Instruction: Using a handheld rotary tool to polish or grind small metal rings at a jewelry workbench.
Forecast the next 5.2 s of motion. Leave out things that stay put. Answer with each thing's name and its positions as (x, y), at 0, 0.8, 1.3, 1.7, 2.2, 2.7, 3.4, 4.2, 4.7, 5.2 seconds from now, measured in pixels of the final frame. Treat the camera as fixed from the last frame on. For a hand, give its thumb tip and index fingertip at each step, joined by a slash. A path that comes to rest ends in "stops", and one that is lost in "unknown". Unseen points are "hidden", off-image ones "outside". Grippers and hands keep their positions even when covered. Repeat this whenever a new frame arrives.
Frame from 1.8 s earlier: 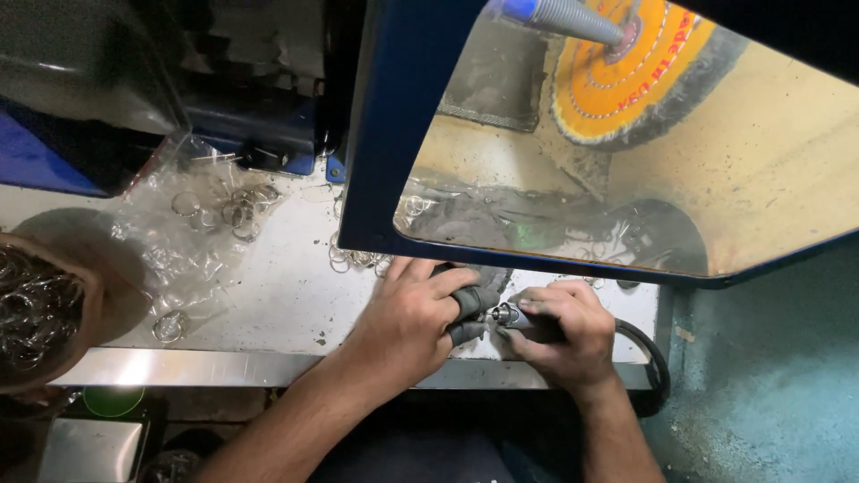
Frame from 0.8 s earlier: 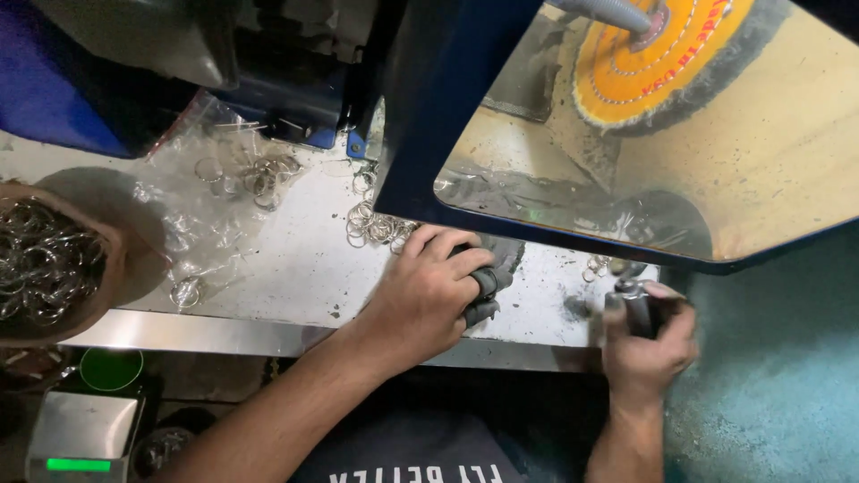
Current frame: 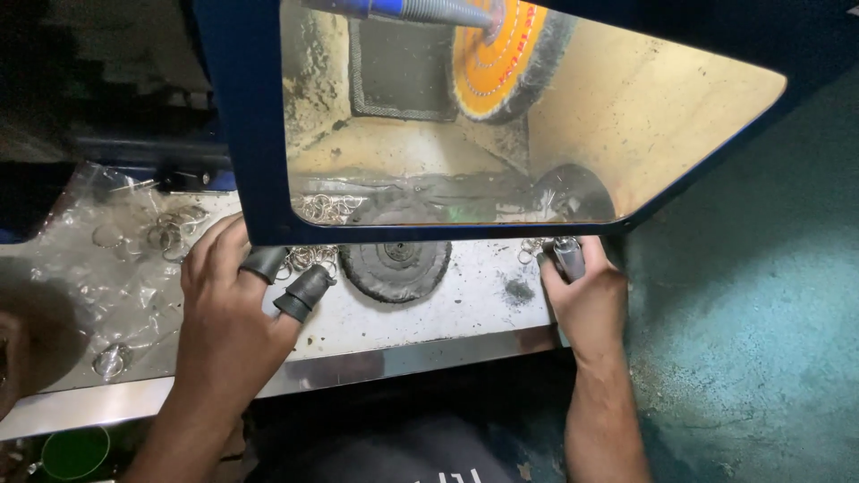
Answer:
gray handheld rotary tool: (570, 260) (575, 258) (452, 268) (470, 262) (473, 259) (487, 265) (521, 253) (467, 294) stops
small metal ring: hidden hidden (416, 284) (425, 289) (426, 289) (430, 294) stops
left hand: (316, 283)/(268, 255) (306, 280)/(270, 257) (328, 304)/(309, 251) (395, 312)/(395, 291) (398, 302)/(400, 292) (407, 301)/(402, 292) (422, 299)/(404, 294) (388, 300)/(405, 299) stops
right hand: (544, 257)/(568, 262) (550, 258)/(570, 258) (425, 282)/(438, 253) (437, 285)/(472, 239) (433, 284)/(481, 252) (445, 291)/(482, 255) (510, 254)/(532, 244) (446, 299)/(462, 282) stops

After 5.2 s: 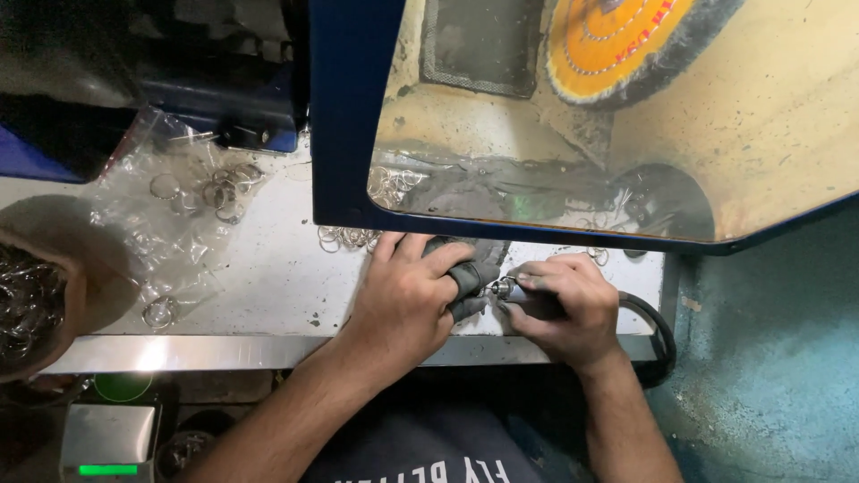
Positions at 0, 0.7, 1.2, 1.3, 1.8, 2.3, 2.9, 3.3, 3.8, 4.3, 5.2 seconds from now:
gray handheld rotary tool: (528, 295) (537, 298) (604, 292) (605, 289) (604, 294) (653, 284) (630, 287) (500, 280) (524, 256) (545, 254) (557, 290)
left hand: (440, 290)/(458, 290) (442, 291)/(454, 290) (483, 303)/(456, 285) (482, 304)/(460, 282) (358, 249)/(314, 234) (439, 333)/(422, 279) (439, 331)/(439, 293) (442, 325)/(424, 293) (456, 295)/(455, 285) (448, 290)/(451, 283) (456, 291)/(454, 286)
right hand: (503, 296)/(523, 284) (512, 297)/(535, 282) (581, 285)/(616, 280) (584, 287)/(616, 279) (586, 289)/(615, 279) (621, 277)/(657, 256) (602, 284)/(621, 274) (490, 293)/(494, 281) (483, 276)/(526, 247) (511, 281)/(556, 248) (535, 292)/(556, 276)

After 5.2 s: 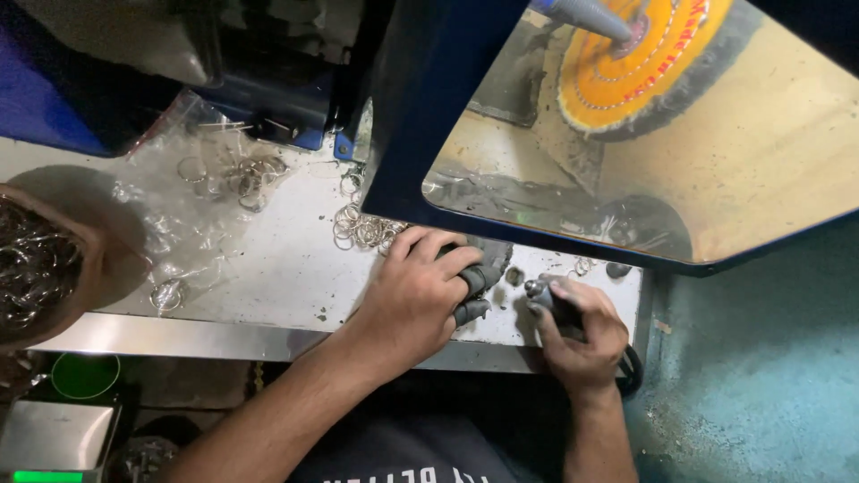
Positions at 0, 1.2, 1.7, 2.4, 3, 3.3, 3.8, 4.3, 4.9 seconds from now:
gray handheld rotary tool: (553, 302) (521, 301) (525, 307) (522, 303) (571, 307) (571, 305) (579, 309) (622, 291) (592, 287)
left hand: (462, 296)/(461, 292) (445, 296)/(456, 295) (464, 300)/(456, 294) (469, 302)/(458, 294) (490, 307)/(468, 287) (494, 312)/(464, 289) (352, 244)/(332, 236) (438, 329)/(472, 305) (468, 348)/(470, 313)
right hand: (533, 303)/(553, 289) (500, 303)/(514, 290) (501, 305)/(519, 291) (503, 301)/(515, 290) (545, 298)/(573, 298) (546, 297)/(574, 297) (561, 315)/(590, 301) (598, 284)/(626, 272) (568, 291)/(584, 261)

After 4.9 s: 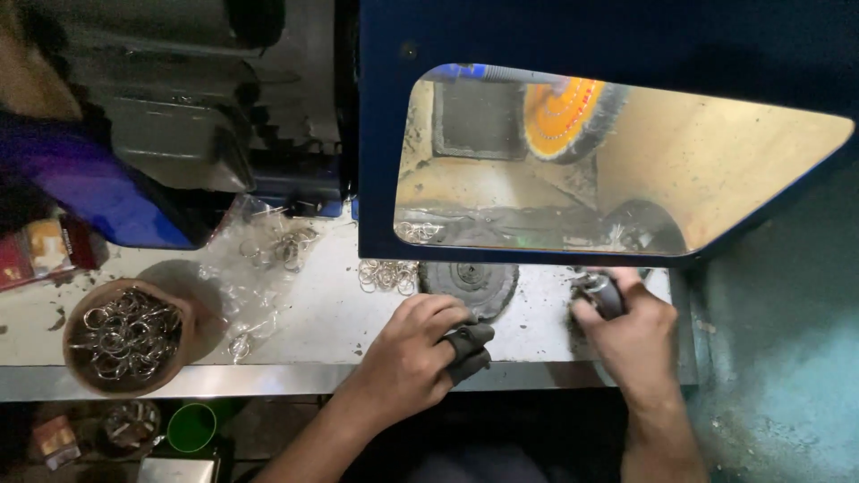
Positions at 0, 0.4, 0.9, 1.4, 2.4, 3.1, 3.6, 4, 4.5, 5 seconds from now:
gray handheld rotary tool: (605, 295) (509, 292) (531, 283) (557, 293) (563, 287) (546, 286) (542, 293) (556, 293) (565, 293) (554, 325)
left hand: (481, 362)/(477, 330) (468, 355)/(465, 338) (467, 329)/(465, 316) (464, 318)/(471, 310) (474, 320)/(476, 309) (471, 328)/(474, 315) (458, 319)/(462, 319) (473, 319)/(472, 317) (472, 316)/(475, 317) (460, 323)/(475, 321)
right hand: (581, 302)/(593, 271) (502, 312)/(498, 268) (493, 305)/(537, 283) (514, 316)/(557, 270) (520, 302)/(561, 249) (506, 304)/(544, 240) (505, 318)/(550, 269) (513, 317)/(561, 278) (550, 293)/(570, 279) (546, 330)/(556, 311)

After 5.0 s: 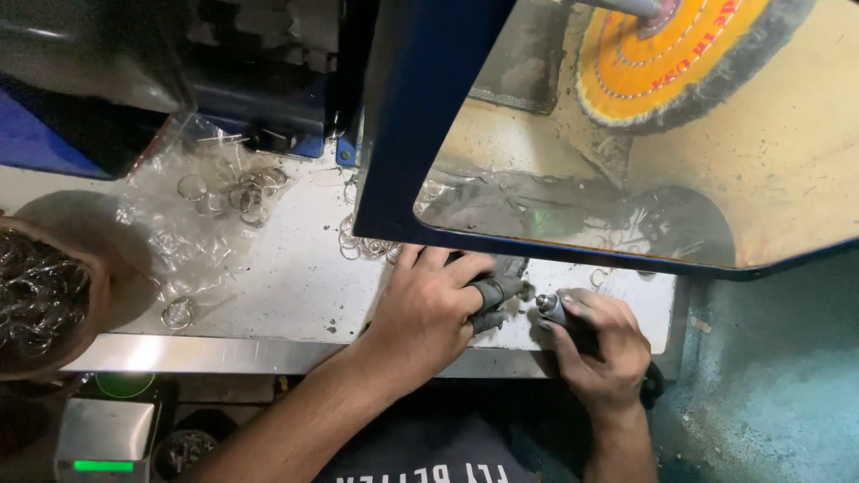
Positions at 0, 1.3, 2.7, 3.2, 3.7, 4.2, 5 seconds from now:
gray handheld rotary tool: (565, 318) (545, 316) (584, 317) (611, 313) (614, 319) (646, 331) (627, 299)
left hand: (458, 304)/(476, 304) (467, 305)/(475, 305) (465, 305)/(477, 305) (473, 310)/(482, 306) (409, 258)/(348, 236) (379, 271)/(363, 240) (453, 336)/(451, 287)
right hand: (555, 321)/(570, 302) (515, 326)/(545, 297) (550, 314)/(583, 307) (596, 304)/(623, 299) (599, 310)/(620, 304) (620, 333)/(662, 315) (592, 300)/(620, 271)

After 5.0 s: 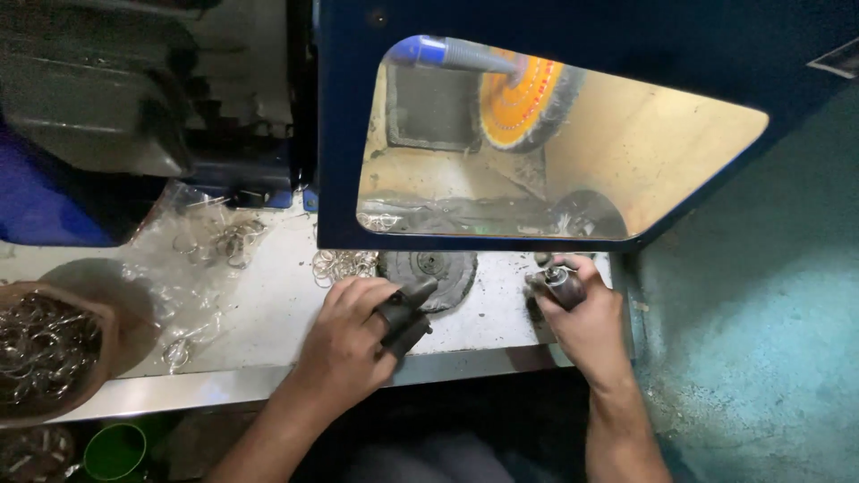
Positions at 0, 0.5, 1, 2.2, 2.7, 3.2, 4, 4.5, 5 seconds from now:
gray handheld rotary tool: (564, 287) (488, 287) (512, 298) (488, 306) (490, 307) (490, 305) (549, 299) (580, 299) (603, 278)
small metal ring: (533, 282) (462, 303) (452, 302) (454, 306) (455, 308) (455, 305) (446, 305) hidden hidden
left hand: (418, 335)/(407, 290) (428, 325)/(431, 305) (425, 307)/(434, 304) (426, 309)/(435, 305) (422, 309)/(436, 305) (432, 306)/(438, 304) (438, 319)/(436, 288) (349, 292)/(312, 279) (381, 296)/(372, 275)
right hand: (536, 293)/(553, 264) (474, 304)/(472, 265) (501, 300)/(518, 285) (469, 313)/(481, 294) (474, 313)/(484, 295) (472, 310)/(485, 294) (534, 299)/(555, 286) (560, 295)/(585, 283) (582, 277)/(602, 263)

